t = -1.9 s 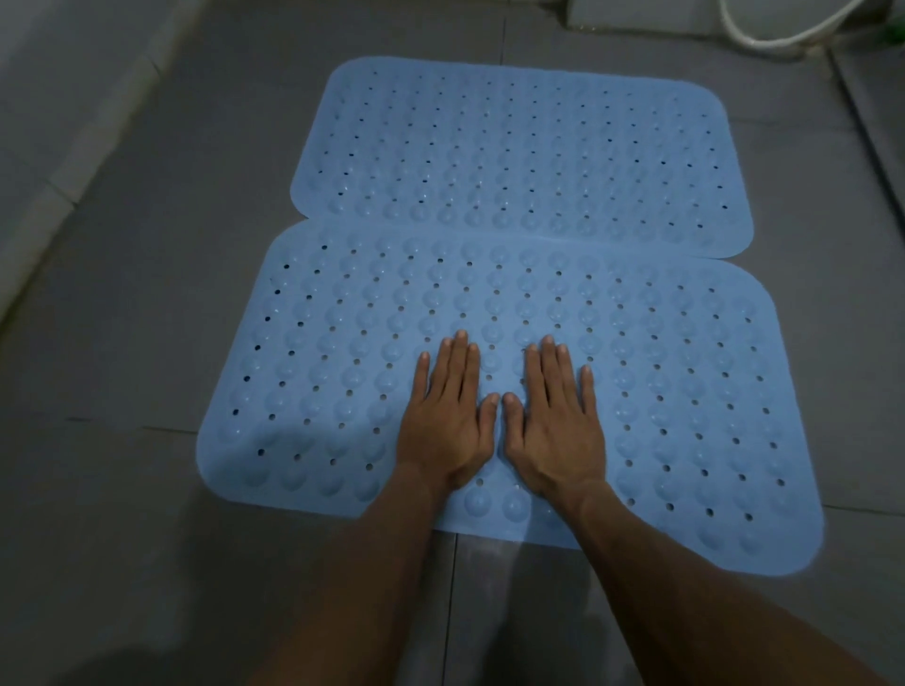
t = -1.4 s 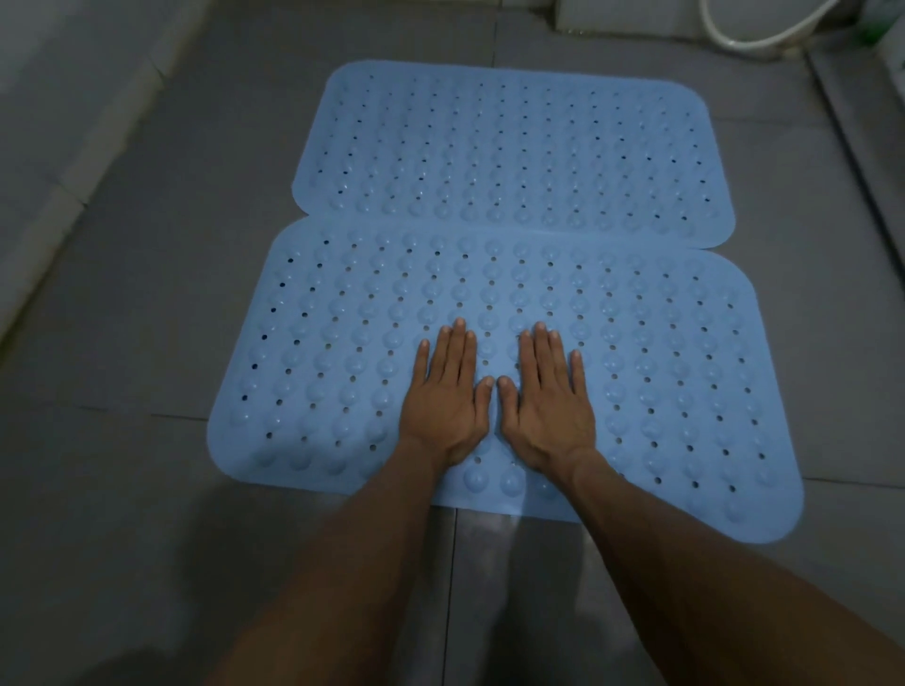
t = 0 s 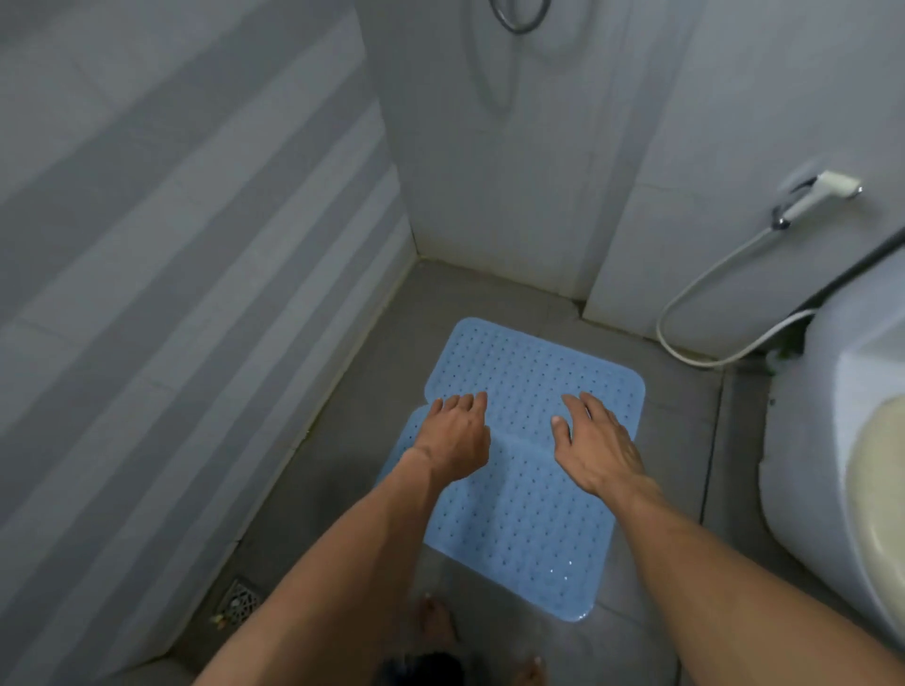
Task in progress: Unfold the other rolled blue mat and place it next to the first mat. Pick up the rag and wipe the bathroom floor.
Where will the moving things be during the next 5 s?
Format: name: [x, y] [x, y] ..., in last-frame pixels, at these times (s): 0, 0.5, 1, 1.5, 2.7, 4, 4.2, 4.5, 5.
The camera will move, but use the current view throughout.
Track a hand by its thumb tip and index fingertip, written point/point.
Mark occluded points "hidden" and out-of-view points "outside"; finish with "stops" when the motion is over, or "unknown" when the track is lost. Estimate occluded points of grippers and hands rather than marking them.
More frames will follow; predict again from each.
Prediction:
gray-brown rag: hidden hidden hidden hidden hidden [231, 360] [282, 405] [319, 468] [373, 455]
left hand: [481, 424]/[479, 387] [300, 279]/[283, 227] outside unknown
right hand: [558, 415]/[569, 393] [401, 229]/[419, 208] outside unknown

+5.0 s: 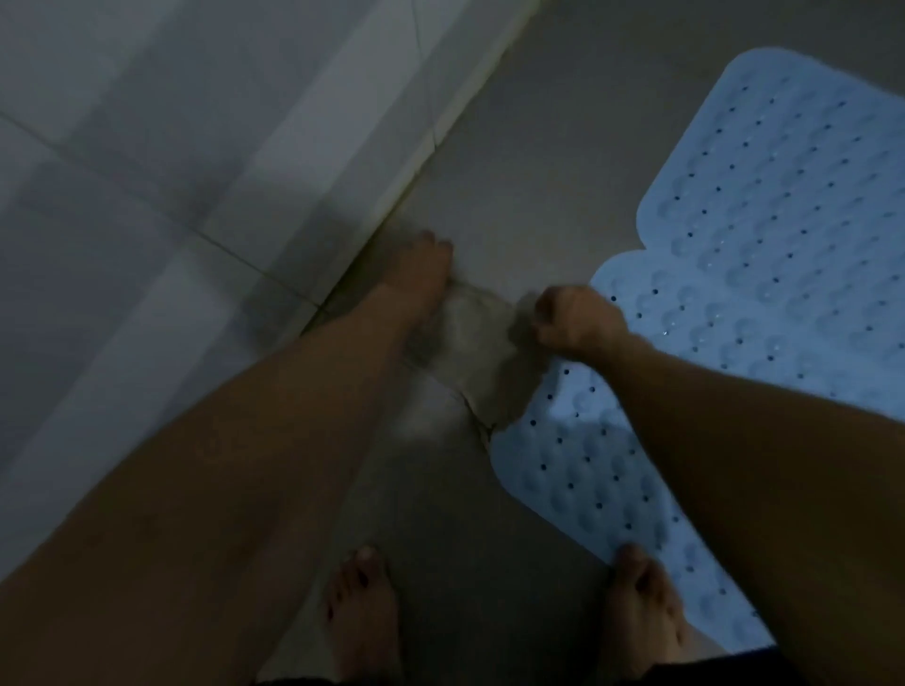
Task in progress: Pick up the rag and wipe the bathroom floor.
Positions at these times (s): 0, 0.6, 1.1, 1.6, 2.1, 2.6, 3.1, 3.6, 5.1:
gray-brown rag: [481, 347] [469, 321] [509, 264] [577, 155] [608, 91] [599, 107] [595, 85] [697, 24] outside
left hand: [432, 264]/[437, 244] [450, 313]/[449, 274] [488, 254]/[488, 213] [561, 138]/[561, 99] [602, 70]/[600, 34] [603, 62]/[601, 30] [621, 17]/outside outside outside
right hand: [533, 326]/[544, 314] [476, 348]/[504, 314] [504, 287]/[542, 248] [580, 166]/[616, 131] [621, 87]/[656, 54] [622, 83]/[654, 53] [636, 48]/[663, 21] outside outside

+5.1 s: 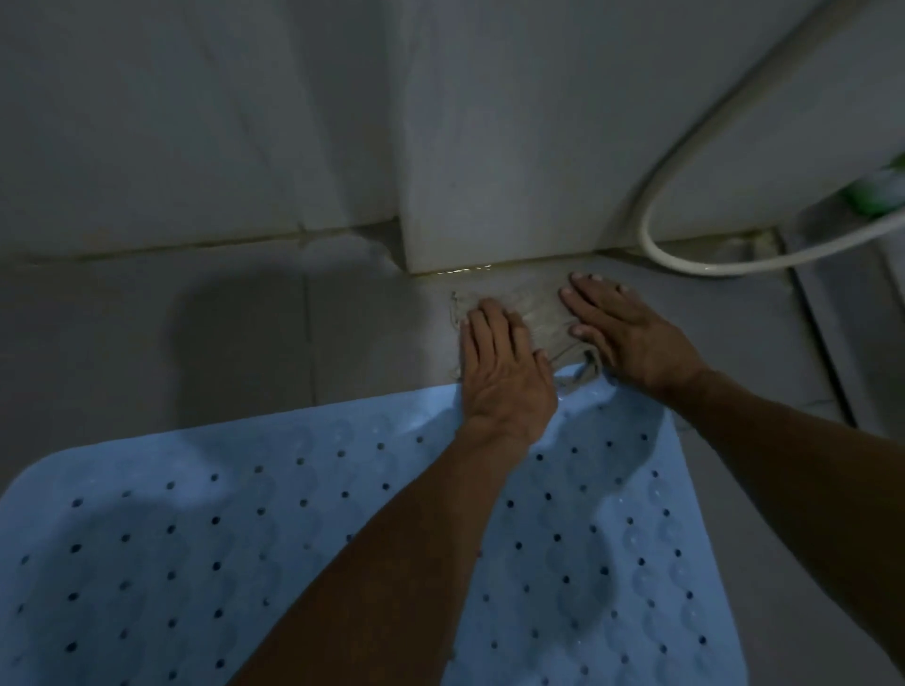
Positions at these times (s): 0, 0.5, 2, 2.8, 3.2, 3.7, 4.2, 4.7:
gray-brown rag: [546, 328] [706, 345] [822, 649] [814, 637] [814, 637] outside outside outside
left hand: [538, 350]/[503, 315] [700, 357]/[672, 301] [799, 649]/[805, 571] [795, 642]/[805, 567] [799, 647]/[809, 573] outside/[836, 655] outside outside
right hand: [577, 325]/[572, 293] [742, 353]/[732, 313] outside/[879, 636] outside/[872, 631] outside/[870, 632] outside outside outside

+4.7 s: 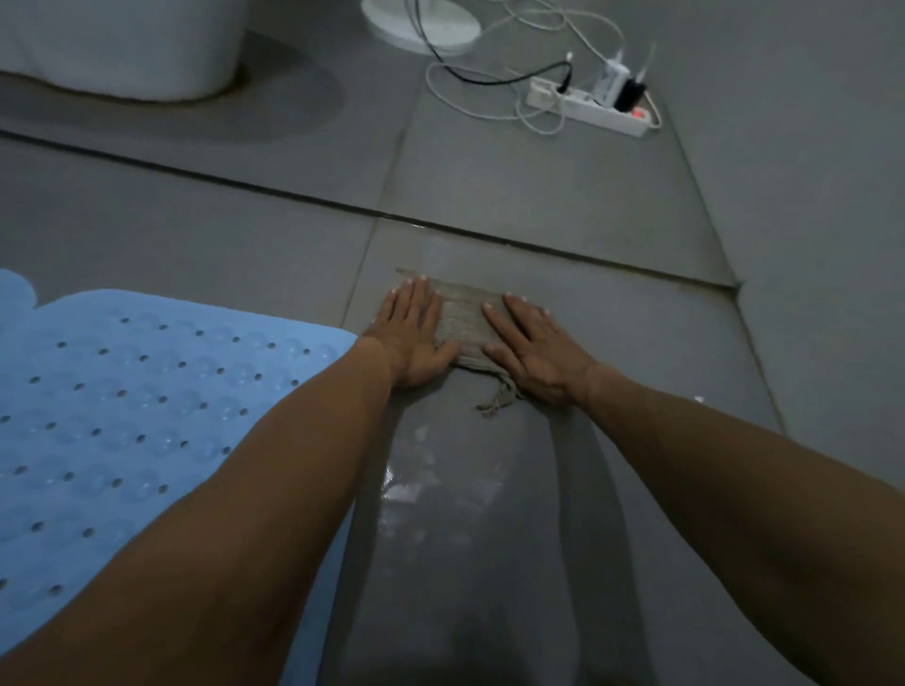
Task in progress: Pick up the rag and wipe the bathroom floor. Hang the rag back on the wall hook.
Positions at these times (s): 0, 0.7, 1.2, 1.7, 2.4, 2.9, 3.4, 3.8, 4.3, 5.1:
gray-brown rag: [468, 325] [478, 458] [443, 539] [431, 490] hidden hidden hidden hidden hidden hidden
left hand: [455, 341]/[436, 289] [458, 489]/[444, 405] [409, 537]/[386, 523] [376, 504]/[351, 482] unknown
right hand: [490, 344]/[489, 303] [501, 482]/[508, 412] [474, 531]/[463, 497] [479, 484]/[483, 463] unknown

